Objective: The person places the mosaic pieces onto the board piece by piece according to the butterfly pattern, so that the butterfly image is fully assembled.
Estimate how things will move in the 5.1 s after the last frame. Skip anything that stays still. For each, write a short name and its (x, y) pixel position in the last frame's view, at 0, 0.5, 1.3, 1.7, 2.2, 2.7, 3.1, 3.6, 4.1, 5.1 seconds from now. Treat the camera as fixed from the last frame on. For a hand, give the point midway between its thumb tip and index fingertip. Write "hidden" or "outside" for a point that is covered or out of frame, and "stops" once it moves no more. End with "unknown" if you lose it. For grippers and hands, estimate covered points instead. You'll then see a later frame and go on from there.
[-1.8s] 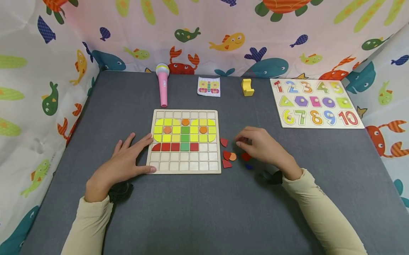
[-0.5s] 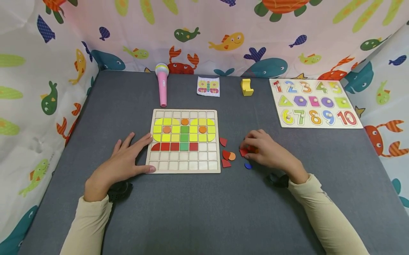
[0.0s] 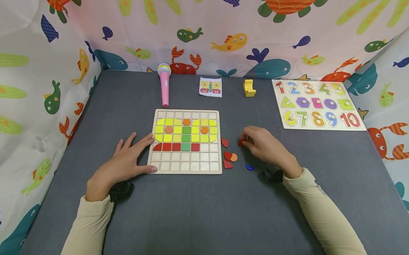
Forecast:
red square mosaic tile: (241, 142) (222, 140) (204, 146) stops
red quarter-circle mosaic tile: (225, 143) (225, 143) (225, 143) (225, 143) (225, 143) (225, 143) (225, 142) (230, 136) (241, 131) (243, 130)
right hand: (243, 142) (224, 140) (205, 145) (204, 145) (208, 147) (227, 142) (227, 143) (232, 139) (245, 134) (240, 131)

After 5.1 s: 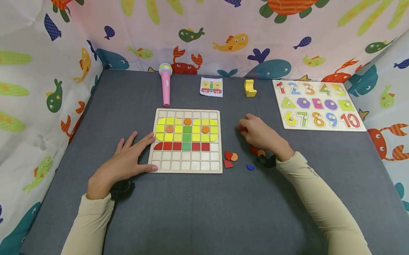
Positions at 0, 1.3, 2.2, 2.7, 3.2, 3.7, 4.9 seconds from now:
red quarter-circle mosaic tile: (243, 130) (215, 142) (213, 146) stops
red quarter-circle mosaic tile: (228, 155) (228, 155) (228, 155) (228, 155) (228, 154) (230, 153) (166, 146)
right hand: (240, 131) (218, 143) (215, 147) (223, 149) (230, 155) (231, 154) (170, 145)

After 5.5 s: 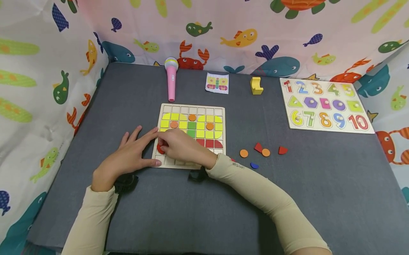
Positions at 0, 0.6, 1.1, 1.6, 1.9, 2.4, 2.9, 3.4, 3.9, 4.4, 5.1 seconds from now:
orange round mosaic tile: (243, 153) (243, 153) (243, 153) (243, 153) (243, 153) (247, 149) (231, 139) (196, 142) (172, 149) stops
right hand: (163, 147) (165, 148) (189, 148) (224, 149) (236, 151) (246, 150) (231, 139) (198, 141) (174, 147) (172, 148) (180, 156)

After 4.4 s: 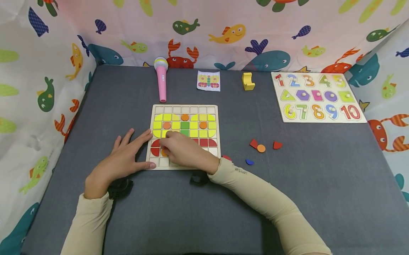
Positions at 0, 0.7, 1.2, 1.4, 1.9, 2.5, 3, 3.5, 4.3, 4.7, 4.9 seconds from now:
red quarter-circle mosaic tile: (226, 158) (226, 158) (226, 157) (227, 157) (227, 157) (211, 143) (178, 145) (168, 150) stops
right hand: (165, 150) (173, 157) (209, 152) (220, 155) (228, 160) (213, 143) (183, 145) (175, 149) stops

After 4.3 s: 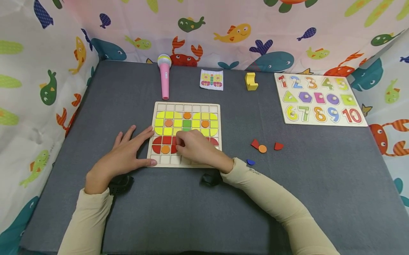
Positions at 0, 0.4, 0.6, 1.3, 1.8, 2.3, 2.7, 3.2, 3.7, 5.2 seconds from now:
blue semicircle mosaic tile: (251, 162) (251, 162) (251, 162) (251, 162) (251, 162) (251, 162) (249, 159) (231, 148) (206, 145) (185, 147)
right hand: (181, 147) (179, 146) (179, 147) (182, 149) (228, 143) (250, 160) (250, 162) (233, 150) (208, 147) (190, 148)

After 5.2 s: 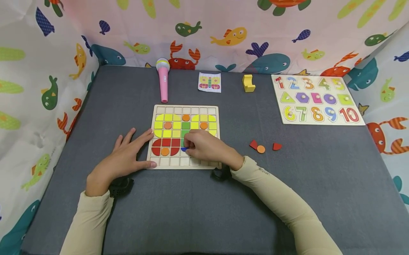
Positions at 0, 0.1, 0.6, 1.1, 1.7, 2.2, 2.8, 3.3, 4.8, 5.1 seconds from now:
red quarter-circle mosaic tile: (254, 145) (254, 145) (254, 145) (254, 145) (254, 145) (254, 145) (253, 144) (253, 143) (212, 146) (199, 148)
right hand: (189, 149) (190, 150) (217, 142) (251, 141) (271, 145) (273, 146) (255, 144) (253, 143) (213, 145) (202, 147)

